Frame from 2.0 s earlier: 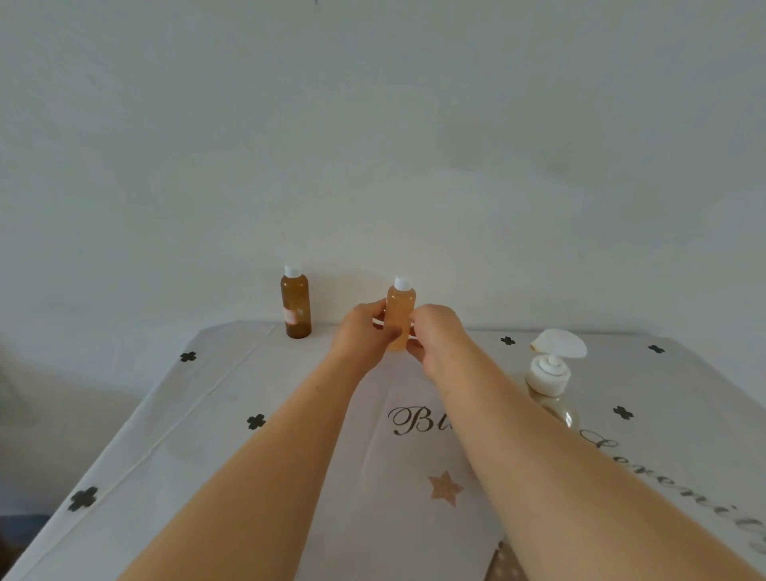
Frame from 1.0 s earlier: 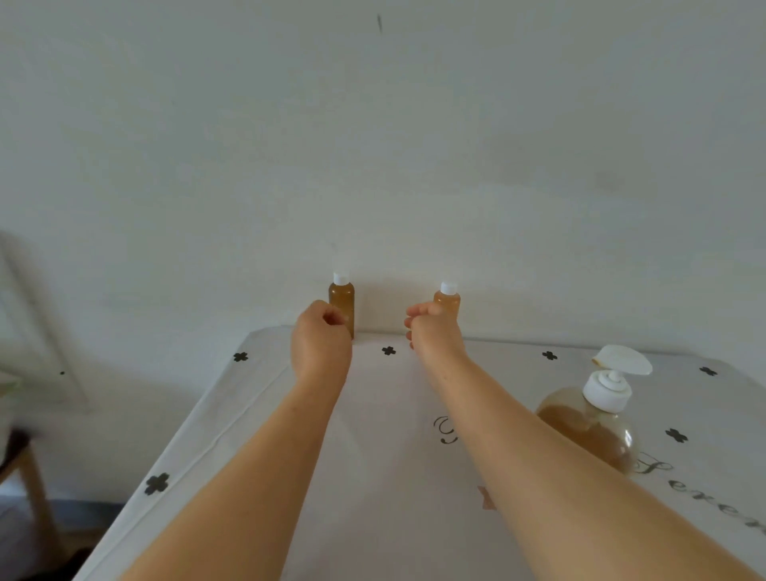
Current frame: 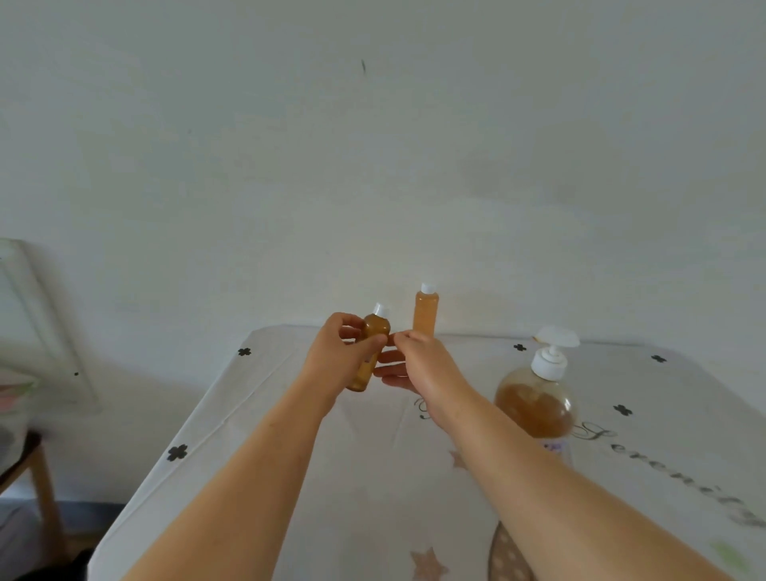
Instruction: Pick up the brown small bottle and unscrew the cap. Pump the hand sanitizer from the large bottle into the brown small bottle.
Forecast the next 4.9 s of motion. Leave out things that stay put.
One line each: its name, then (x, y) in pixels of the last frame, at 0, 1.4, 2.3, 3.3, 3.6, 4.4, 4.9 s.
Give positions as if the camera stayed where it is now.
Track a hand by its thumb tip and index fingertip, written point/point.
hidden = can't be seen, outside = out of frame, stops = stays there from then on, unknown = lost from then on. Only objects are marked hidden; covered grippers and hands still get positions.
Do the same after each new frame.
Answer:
small brown bottle: (369, 352) (512, 479) (498, 433) (492, 361) (494, 356) (488, 362) (488, 366)
white screw cap of the brown bottle: (381, 310) (587, 445) hidden (617, 463) stops
left hand: (383, 333)/(365, 320) (551, 466)/(529, 443) (523, 422)/(505, 386) (508, 376)/(496, 321) (503, 375)/(493, 337) (490, 372)/(477, 354) (489, 374)/(474, 357)
right hand: (400, 337)/(381, 343) (570, 436)/(563, 439) (612, 394)/(599, 369) (559, 323)/(545, 327) (551, 278)/(545, 298) (536, 306)/(536, 314) (537, 307)/(530, 318)

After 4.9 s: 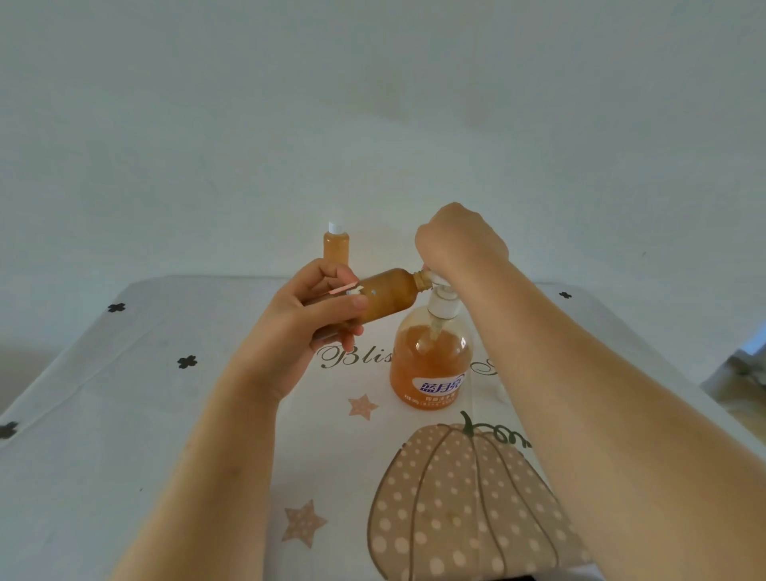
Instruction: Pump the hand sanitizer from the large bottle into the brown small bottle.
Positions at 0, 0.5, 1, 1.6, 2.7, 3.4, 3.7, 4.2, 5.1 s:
left hand: (370, 311)/(357, 293) (361, 289)/(360, 279) (360, 291)/(353, 286) (359, 299)/(355, 280) stops
right hand: (439, 240)/(430, 252) (431, 221)/(423, 244) (426, 239)/(418, 263) (430, 226)/(425, 255) (431, 224)/(423, 257) (428, 229)/(422, 261) (426, 217)/(423, 250) stops

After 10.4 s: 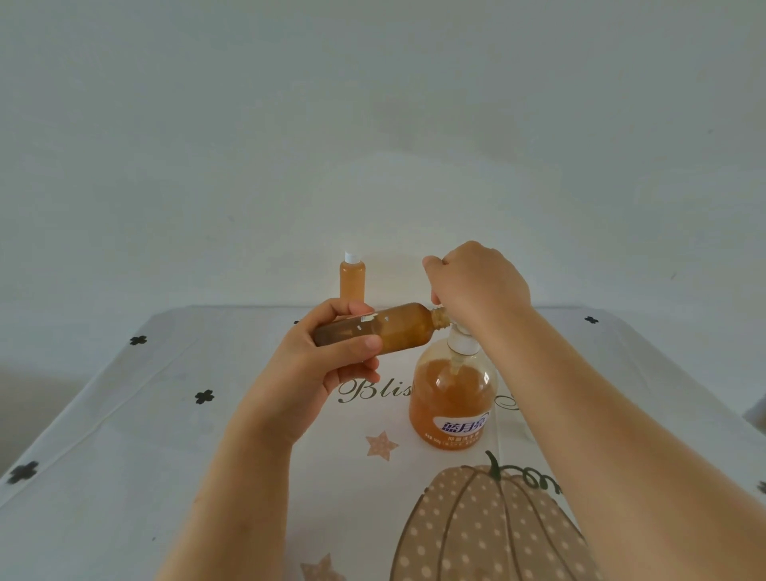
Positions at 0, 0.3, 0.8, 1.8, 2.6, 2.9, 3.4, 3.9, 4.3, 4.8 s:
right hand: (444, 261)/(442, 289) (443, 260)/(441, 291) (446, 249)/(443, 284) (449, 245)/(447, 278) (447, 251)/(443, 288) (445, 246)/(443, 282) (446, 242)/(443, 282) (444, 255)/(440, 290) (447, 242)/(446, 280) (444, 254)/(442, 290)

